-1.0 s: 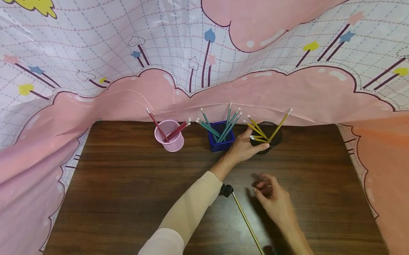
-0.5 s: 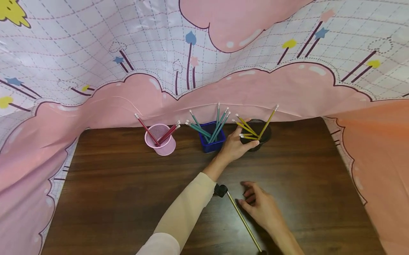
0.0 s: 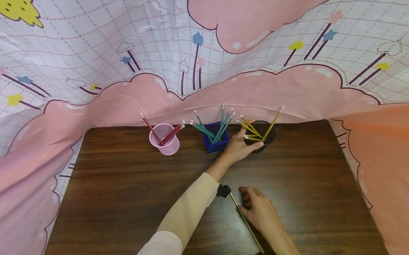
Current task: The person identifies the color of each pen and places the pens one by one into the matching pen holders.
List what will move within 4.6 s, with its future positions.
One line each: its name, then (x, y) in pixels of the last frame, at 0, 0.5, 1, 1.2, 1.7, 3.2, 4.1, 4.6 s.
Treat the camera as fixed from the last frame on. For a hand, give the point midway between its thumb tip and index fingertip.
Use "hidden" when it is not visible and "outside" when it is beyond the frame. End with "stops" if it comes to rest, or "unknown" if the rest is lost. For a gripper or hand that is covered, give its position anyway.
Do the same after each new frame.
yellow pencil with white eraser: (247, 223) (248, 222) (245, 220) (245, 220) (245, 220) (261, 195) (272, 169) (276, 151)
right hand: (241, 197) (242, 198) (241, 194) (241, 195) (241, 195) (266, 168) (279, 143) (286, 126)

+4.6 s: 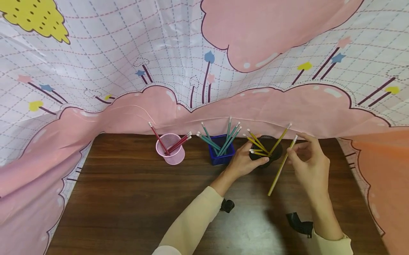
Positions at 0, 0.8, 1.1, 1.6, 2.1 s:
yellow pencil with white eraser: (282, 166) (288, 142) (291, 140) (288, 133) (276, 141)
right hand: (293, 141) (301, 120) (305, 118) (303, 113) (296, 121)

